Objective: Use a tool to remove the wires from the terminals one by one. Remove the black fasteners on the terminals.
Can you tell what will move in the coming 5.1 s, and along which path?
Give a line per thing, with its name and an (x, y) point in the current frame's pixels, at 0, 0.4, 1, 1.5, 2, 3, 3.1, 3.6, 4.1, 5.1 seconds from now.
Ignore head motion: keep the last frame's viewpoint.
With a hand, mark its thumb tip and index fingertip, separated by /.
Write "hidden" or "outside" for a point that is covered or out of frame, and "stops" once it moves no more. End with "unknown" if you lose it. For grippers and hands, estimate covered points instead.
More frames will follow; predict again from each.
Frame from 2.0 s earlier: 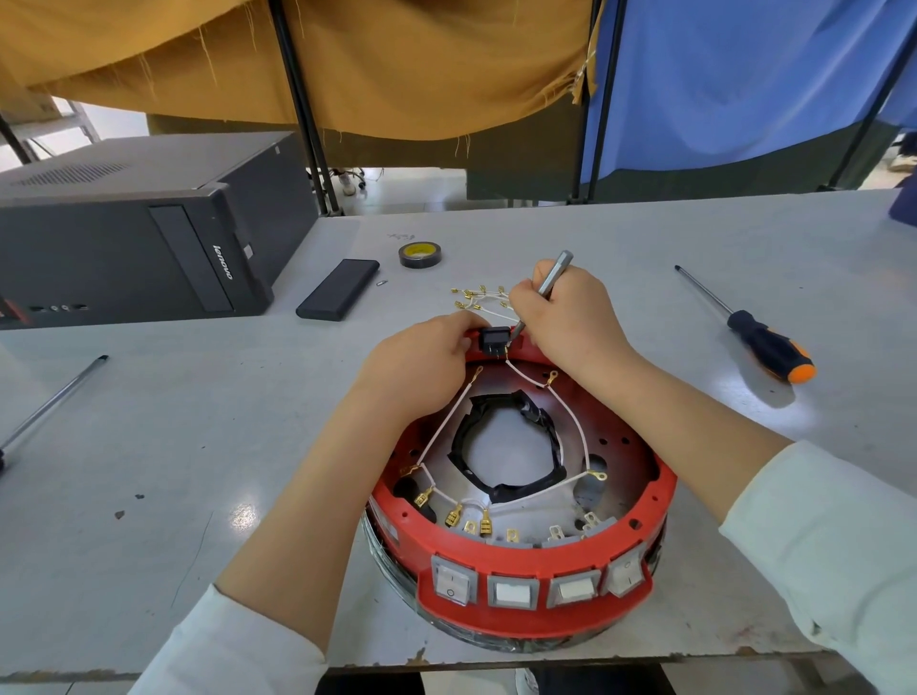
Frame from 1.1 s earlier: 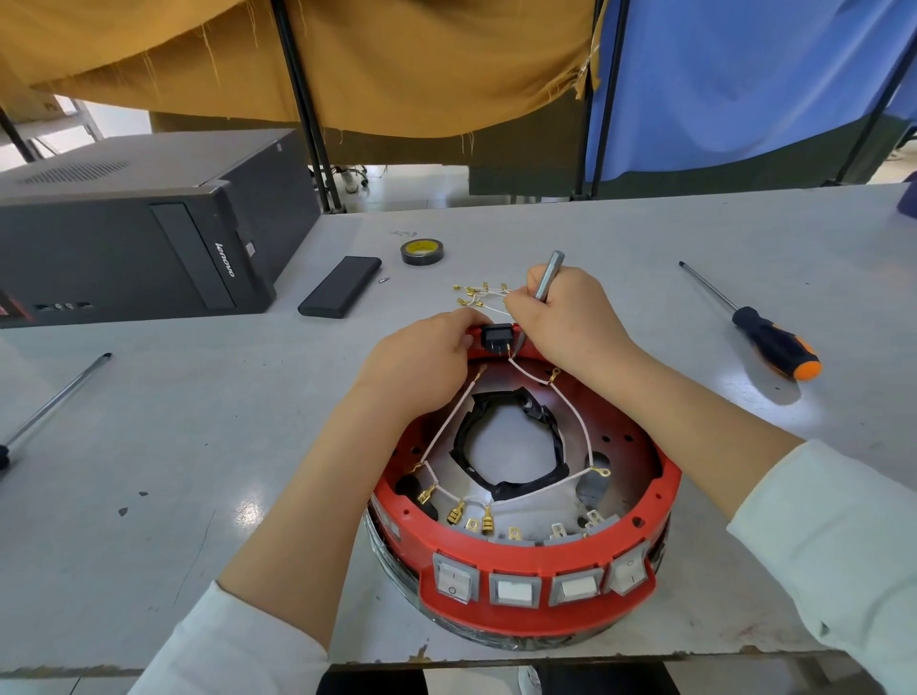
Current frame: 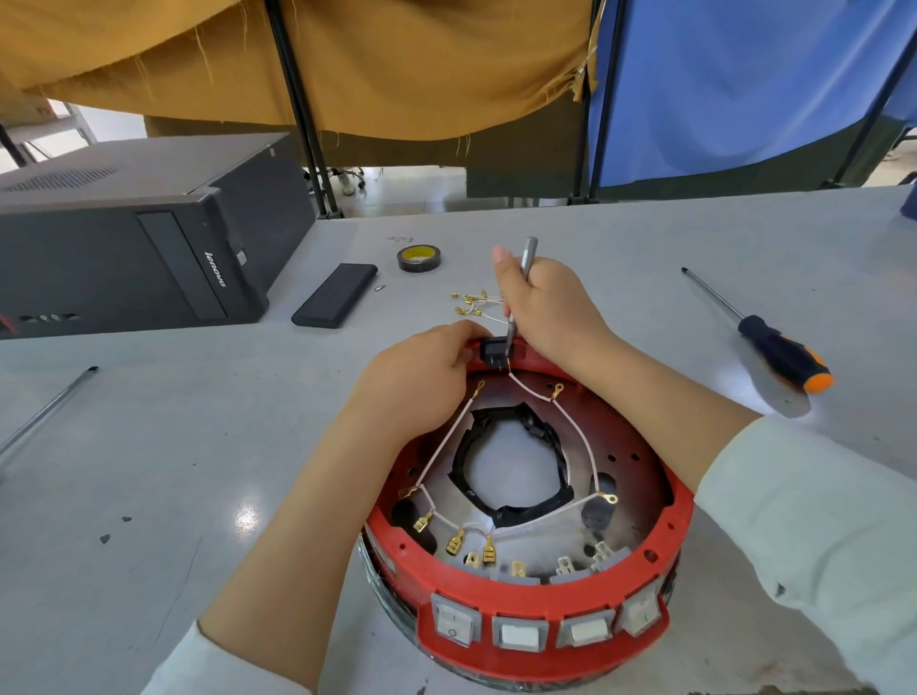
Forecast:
round red appliance base: (524, 506) (525, 506) (522, 503) (525, 497) (526, 496) (524, 492) (524, 494) (527, 496) (531, 487) (500, 479)
slim silver metal tool: (520, 294) (515, 295) (528, 284) (581, 332) (567, 400) (520, 398) (541, 381) (608, 233) (551, 270) (611, 325)
white wire with brass connectors: (504, 530) (504, 530) (504, 530) (504, 530) (515, 548) (466, 506) (475, 500) (529, 226) (500, 288) (495, 318)
left hand: (461, 339)/(486, 327) (461, 339)/(486, 327) (464, 340)/(487, 328) (464, 340)/(487, 330) (463, 340)/(486, 328) (463, 350)/(481, 336) (461, 346)/(479, 341) (461, 342)/(489, 328) (463, 341)/(494, 330) (406, 347)/(450, 311)
right hand: (494, 244)/(504, 310) (492, 251)/(502, 306) (510, 250)/(515, 295) (521, 306)/(517, 342) (547, 415)/(548, 403) (471, 442)/(493, 409) (488, 430)/(515, 392) (590, 249)/(606, 235) (529, 287)/(541, 270) (575, 354)/(579, 332)

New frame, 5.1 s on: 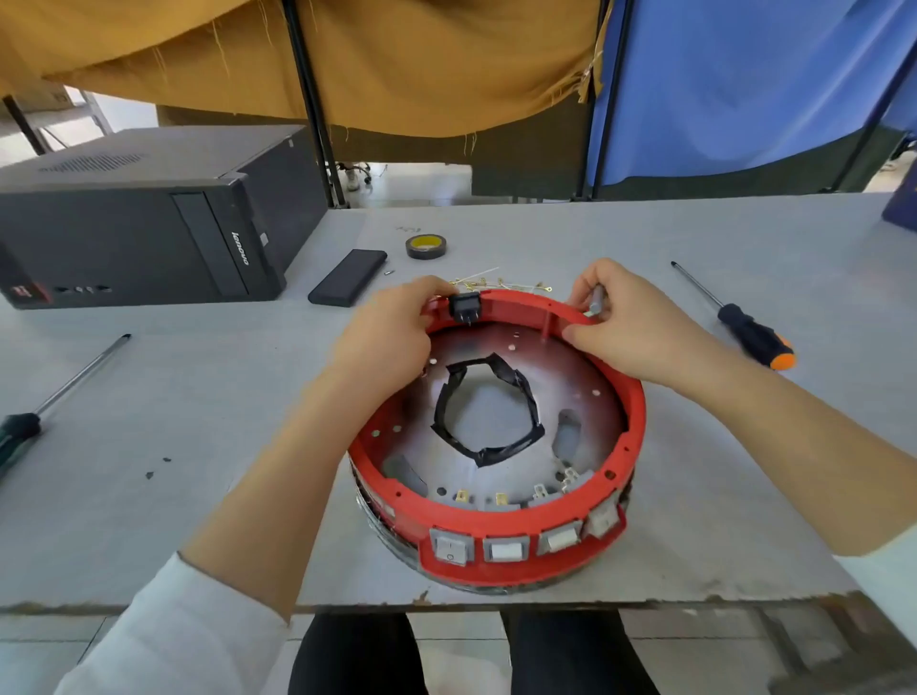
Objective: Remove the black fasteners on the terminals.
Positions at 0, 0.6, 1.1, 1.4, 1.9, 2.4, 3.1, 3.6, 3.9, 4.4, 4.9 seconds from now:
round red appliance base: (496, 434) (468, 472) (473, 471) (485, 461) (516, 446) (522, 449) (518, 451) stops
slim silver metal tool: (596, 299) (554, 319) (571, 330) hidden hidden hidden hidden hidden hidden hidden hidden
black power socket: (464, 305) (464, 305) (464, 305) (464, 305) (473, 322) (465, 323) (499, 314) (501, 313) (502, 312) (504, 311) (475, 309)
left hand: (416, 317)/(456, 288) (381, 351)/(414, 324) (383, 351)/(425, 319) (405, 341)/(443, 310) (451, 330)/(451, 315) (446, 324)/(454, 314) (489, 322)/(489, 304) (495, 312)/(493, 299) (498, 310)/(492, 298) (504, 317)/(487, 301) (461, 322)/(477, 310)
right hand: (565, 326)/(569, 304) (499, 333)/(526, 326) (578, 331)/(563, 328) (541, 283)/(534, 287) (471, 333)/(475, 313) (477, 324)/(484, 309) (502, 332)/(515, 320) (506, 328)/(516, 313) (507, 327)/(515, 313) (504, 327)/(513, 305) (465, 326)/(480, 293)

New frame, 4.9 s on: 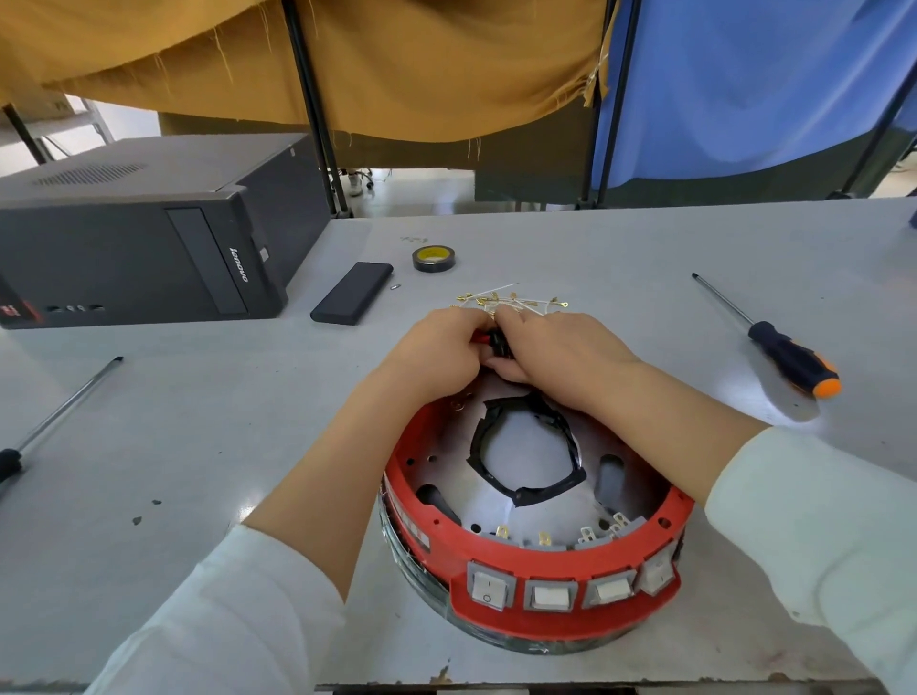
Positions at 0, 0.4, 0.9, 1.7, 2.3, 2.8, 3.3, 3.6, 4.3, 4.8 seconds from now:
black power socket: (499, 341) (498, 342) (505, 341) (511, 342) (515, 342) (495, 346) (494, 338) (525, 285) (589, 305) (610, 333)
left hand: (475, 345)/(492, 332) (468, 348)/(493, 329) (466, 349)/(496, 326) (517, 342)/(500, 326) (519, 350)/(498, 330) (464, 353)/(479, 338) (458, 349)/(487, 332) (457, 353)/(482, 344) stops
right hand: (481, 350)/(496, 314) (489, 343)/(505, 322) (491, 351)/(506, 322) (533, 349)/(556, 343) (532, 352)/(548, 330) (485, 343)/(489, 319) (484, 341)/(493, 317) (511, 285)/(535, 289) (577, 327)/(598, 319) (615, 324)/(619, 329)

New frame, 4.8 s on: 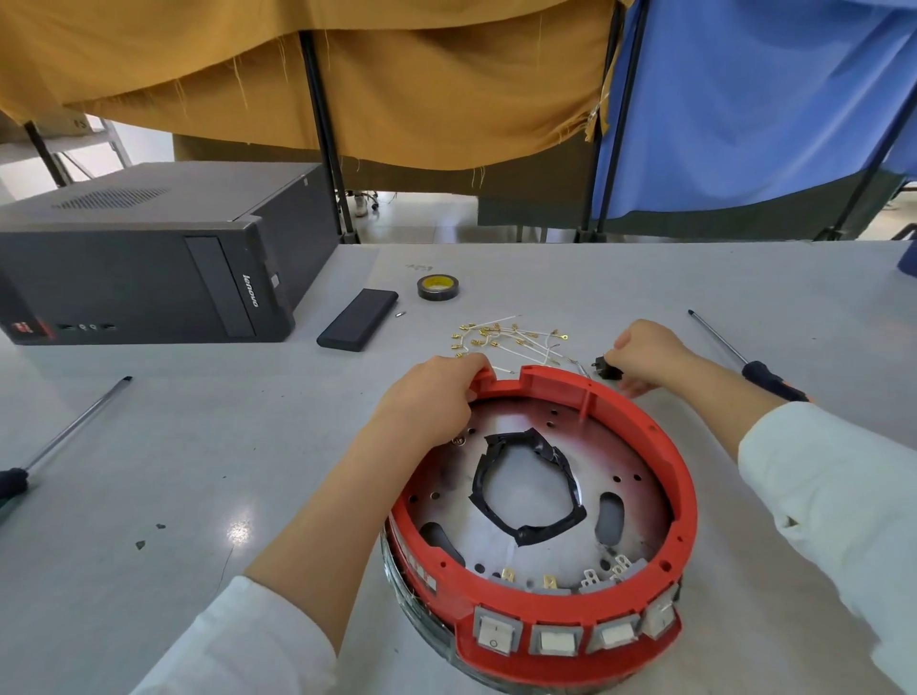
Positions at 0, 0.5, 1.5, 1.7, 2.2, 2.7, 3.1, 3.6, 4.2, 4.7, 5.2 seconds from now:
round red appliance base: (540, 519) (526, 493) (511, 518) (505, 519) (510, 530) (511, 534) (521, 548) (524, 547) (521, 547) (517, 536) (517, 529)
grey rocker switch: (661, 613) (661, 613) (661, 613) (661, 613) (489, 402) (487, 403) (495, 410) (498, 407) (501, 409) stops
left hand: (457, 389)/(486, 376) (438, 391)/(455, 370) (414, 422)/(404, 397) (465, 389)/(469, 347) (461, 377)/(459, 369) (472, 388)/(479, 360) (467, 392)/(475, 369) (458, 395)/(475, 371) (459, 395)/(473, 370) (456, 397)/(473, 371) (474, 388)/(481, 362)
right hand: (613, 359)/(616, 365) (572, 369)/(595, 378) (514, 398)/(512, 370) (500, 394)/(498, 391) (484, 379)/(498, 371) (491, 391)/(509, 379) (495, 400)/(515, 386) (497, 395)/(512, 380) (495, 392)/(509, 373) (500, 389)/(509, 367) (500, 391)/(514, 373)

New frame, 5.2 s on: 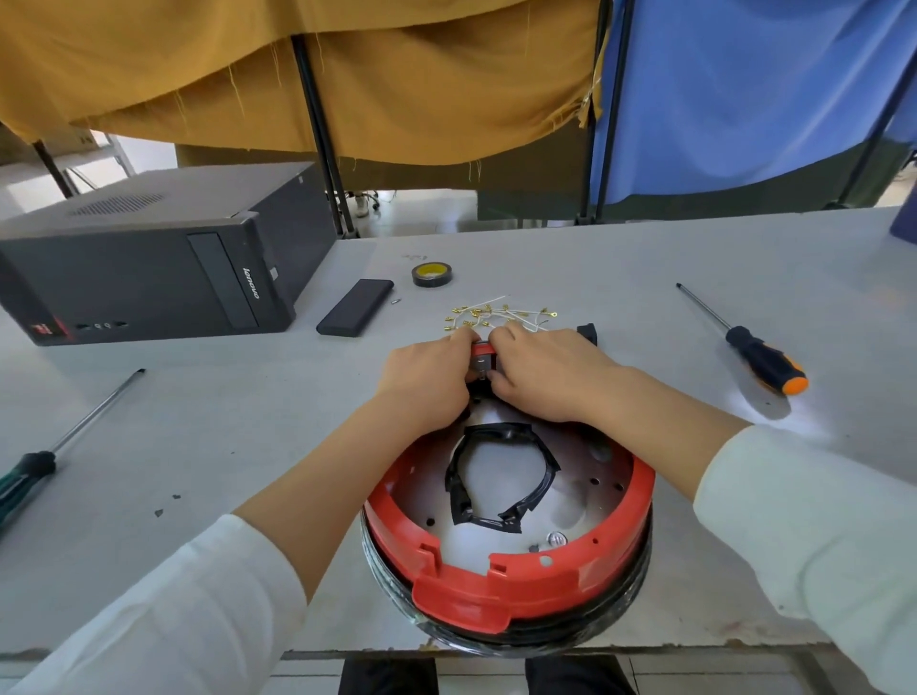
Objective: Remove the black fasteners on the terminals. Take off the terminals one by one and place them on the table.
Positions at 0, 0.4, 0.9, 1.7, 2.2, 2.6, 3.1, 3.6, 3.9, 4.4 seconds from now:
round red appliance base: (507, 490) (526, 499) (528, 500) (530, 504) (533, 505) (541, 498) (541, 503) (547, 503) (549, 498) (538, 494)
black power socket: (586, 334) (586, 334) (586, 334) (586, 334) (585, 335) (585, 331) (443, 347) stops
grey rocker switch: (481, 365) (498, 366) (498, 365) (543, 302) (604, 332) (601, 328) (529, 335) (448, 344) (456, 341) (456, 341)
bunch of white wires: (497, 315) (497, 315) (497, 315) (497, 315) (497, 315) (497, 315) (497, 315) (497, 315) (478, 320) (495, 305)
left hand: (462, 360)/(469, 336) (461, 365)/(476, 341) (467, 359)/(487, 322) (477, 365)/(478, 361) (486, 363)/(482, 361) (487, 365)/(484, 361) (452, 379)/(469, 350) (481, 375)/(474, 350) (486, 373)/(475, 355) (476, 369)/(475, 350)
right hand: (486, 362)/(500, 345) (501, 361)/(510, 342) (499, 354)/(511, 348) (533, 300)/(539, 279) (588, 352)/(586, 315) (581, 343)/(585, 326) (441, 361)/(442, 345) (451, 340)/(452, 304) (509, 352)/(503, 336) (542, 337)/(562, 334)

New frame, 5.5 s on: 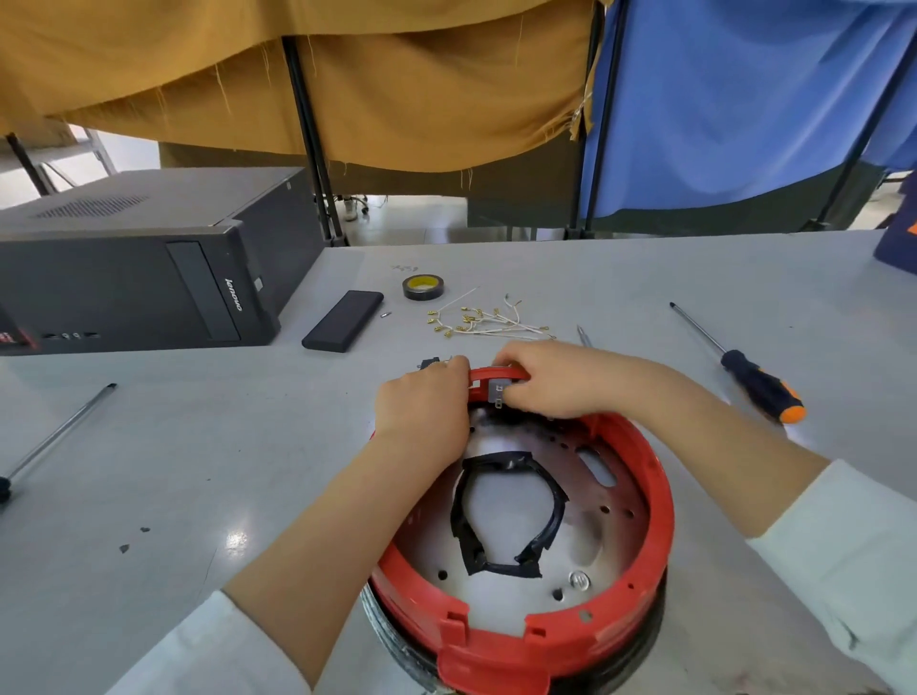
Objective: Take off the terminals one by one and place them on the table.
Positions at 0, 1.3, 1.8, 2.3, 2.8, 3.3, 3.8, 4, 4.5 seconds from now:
left hand: (451, 397)/(457, 369) (482, 390)/(474, 374) (470, 388)/(475, 372) (465, 390)/(474, 366) (475, 388)/(475, 363) (467, 390)/(477, 364) (463, 392)/(474, 370) (464, 395)/(475, 372) (474, 393)/(473, 373)
right hand: (498, 387)/(489, 374) (501, 391)/(484, 364) (501, 389)/(483, 363) (505, 393)/(485, 360) (504, 389)/(478, 354) (506, 390)/(485, 359) (508, 392)/(486, 357) (508, 395)/(486, 360) (501, 391)/(491, 365)

